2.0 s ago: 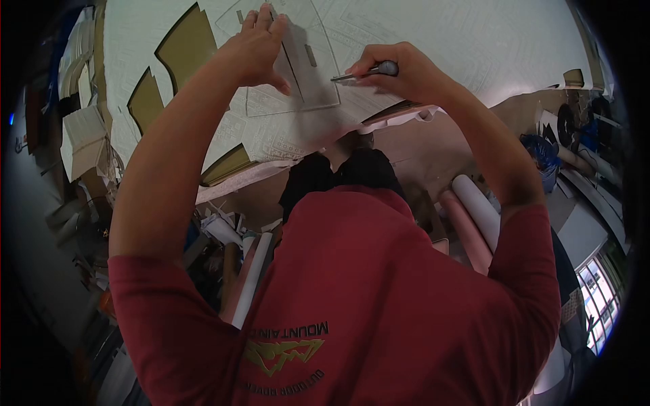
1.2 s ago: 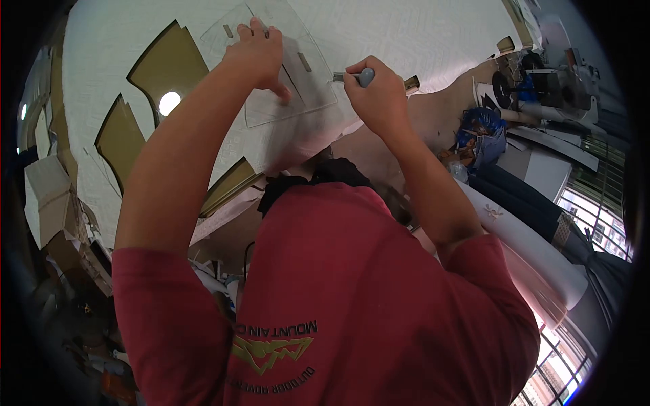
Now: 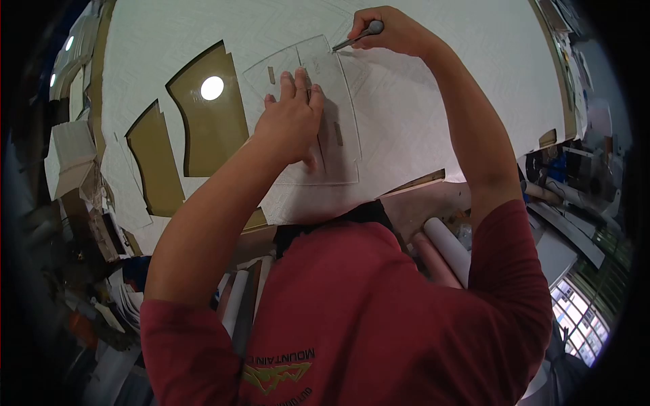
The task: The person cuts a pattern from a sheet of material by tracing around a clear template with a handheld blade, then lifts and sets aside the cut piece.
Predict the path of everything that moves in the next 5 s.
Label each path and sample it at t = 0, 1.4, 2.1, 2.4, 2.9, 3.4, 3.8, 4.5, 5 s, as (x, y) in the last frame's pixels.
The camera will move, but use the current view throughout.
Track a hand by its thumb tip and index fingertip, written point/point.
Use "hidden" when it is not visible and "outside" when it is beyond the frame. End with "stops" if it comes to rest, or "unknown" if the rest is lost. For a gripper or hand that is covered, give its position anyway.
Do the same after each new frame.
gray-handled utility knife: (360, 36) (342, 41) (287, 31) (253, 50) (239, 48) (232, 66) (234, 81) (251, 178) (335, 52)
left hand: (307, 162)/(309, 85) (310, 165)/(314, 87) (304, 160)/(307, 88) (305, 159)/(307, 89) (320, 112)/(310, 90) (321, 115)/(314, 97) (321, 115)/(315, 97) (338, 115)/(324, 100) (313, 148)/(310, 90)
right hand: (353, 43)/(349, 37) (331, 42)/(340, 39) (285, 39)/(281, 34) (254, 60)/(252, 55) (241, 55)/(234, 55) (236, 47)/(232, 48) (246, 86)/(242, 89) (262, 183)/(254, 183) (332, 55)/(324, 50)

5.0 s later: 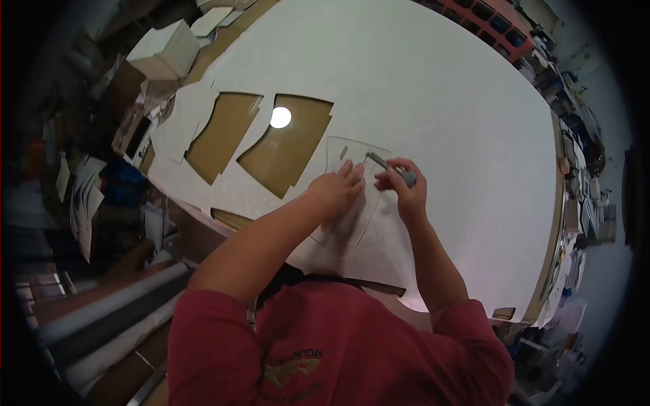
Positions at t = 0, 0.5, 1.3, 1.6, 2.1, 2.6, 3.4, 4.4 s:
clear plastic template: (352, 193) (365, 202) (409, 214) (406, 207) (408, 213) (403, 214) (412, 226) (417, 218)
gray-handled utility knife: (392, 168) (397, 232) (421, 241) (419, 242) (424, 244) (421, 243) (437, 273) (438, 267)
white cut pattern piece: hidden (322, 201) (337, 207) (329, 204) (211, 119) (185, 117) stops
left hand: (333, 216)/(359, 180) (348, 234)/(363, 188) (355, 201)/(334, 181) (345, 187)/(332, 178) (195, 109)/(191, 107) (256, 131)/(254, 109) (392, 236)/(406, 205) (398, 222)/(412, 190)
right hand: (390, 169)/(387, 163) (381, 238)/(388, 227) (399, 245)/(413, 232) (399, 242)/(413, 232) (398, 247)/(413, 238) (398, 245)/(420, 234) (412, 285)/(428, 274) (415, 273)/(431, 265)

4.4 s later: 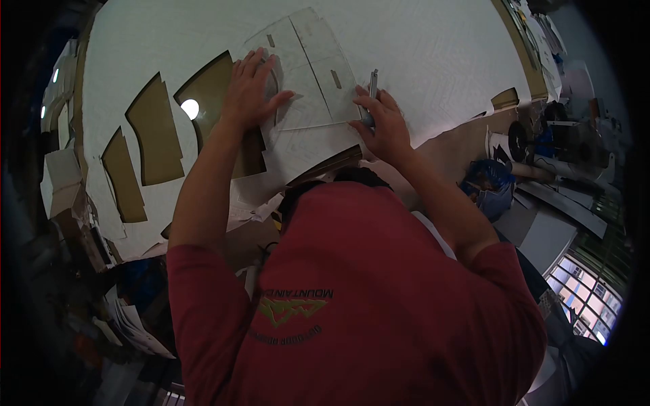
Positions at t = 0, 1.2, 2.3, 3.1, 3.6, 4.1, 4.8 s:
clear plastic template: (307, 73) (299, 59) stops
gray-handled utility knife: (371, 97) (364, 83) (360, 86) (361, 86) (361, 85) (361, 85) (355, 90)
right hand: (355, 123)/(359, 101) (346, 113)/(350, 89) (343, 113)/(346, 92) (343, 114)/(346, 91) (343, 114)/(347, 91) (343, 114)/(347, 91) (343, 115)/(341, 98)

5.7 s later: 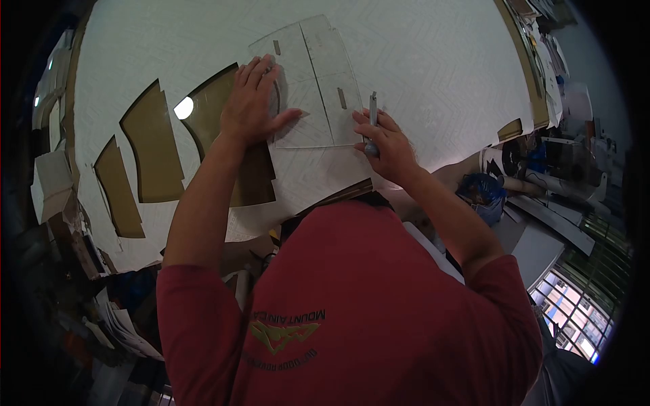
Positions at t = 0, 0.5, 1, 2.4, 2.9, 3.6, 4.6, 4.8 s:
gray-handled utility knife: (373, 123) (372, 122) (372, 121) (395, 142) (386, 142) (289, 153) (384, 157) (383, 160)
right hand: (359, 145)/(359, 129) (358, 146)/(361, 132) (358, 146)/(361, 132) (388, 149)/(387, 142) (381, 149)/(378, 142) (289, 157)/(290, 150) (376, 154)/(383, 152) (373, 158)/(381, 155)

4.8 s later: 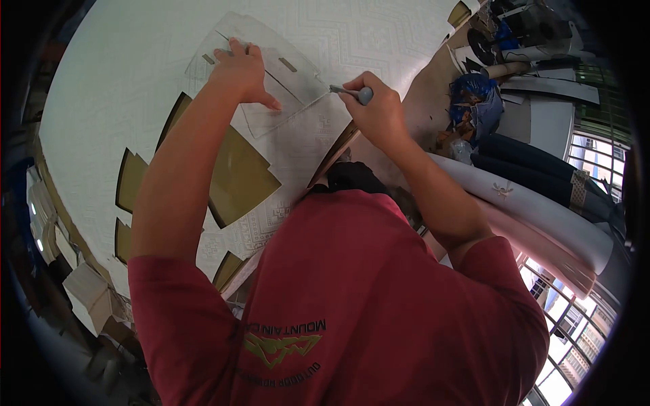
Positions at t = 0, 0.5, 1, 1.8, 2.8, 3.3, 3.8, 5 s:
gray-handled utility knife: (352, 93) (341, 89) (342, 53) (339, 57) (276, 14) (266, 5) outside outside
right hand: (342, 96)/(349, 90) (331, 89)/(336, 82) (339, 59)/(335, 54) (339, 65)/(335, 61) (268, 20)/(274, 14) (263, 7)/(264, 4) (253, 4)/(249, 3) (237, 3)/outside

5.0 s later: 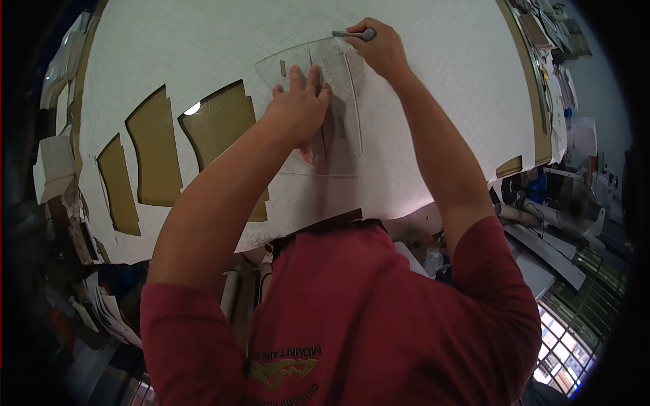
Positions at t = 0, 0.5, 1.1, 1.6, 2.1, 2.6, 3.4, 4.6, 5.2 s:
clear plastic template: (313, 110) (313, 110) (313, 110) (313, 110) (313, 110) (313, 110) (313, 110) (395, 131) (414, 121)
gray-handled utility knife: (355, 35) (288, 31) (267, 43) (241, 43) (243, 66) (262, 116) (425, 115) (451, 159) (452, 145)
left hand: (302, 155)/(323, 84) (298, 152)/(319, 86) (320, 125)/(323, 84) (327, 115)/(322, 93) (322, 117)/(321, 96) (331, 112)/(328, 96) (307, 144)/(322, 87) (401, 171)/(412, 126) (320, 133)/(283, 127)
right hand: (346, 38)/(351, 32) (289, 43)/(284, 38) (270, 53)/(265, 47) (245, 52)/(241, 52) (252, 64)/(247, 64) (274, 125)/(267, 123) (428, 116)/(422, 104) (436, 172)/(442, 163) (437, 162)/(442, 151)

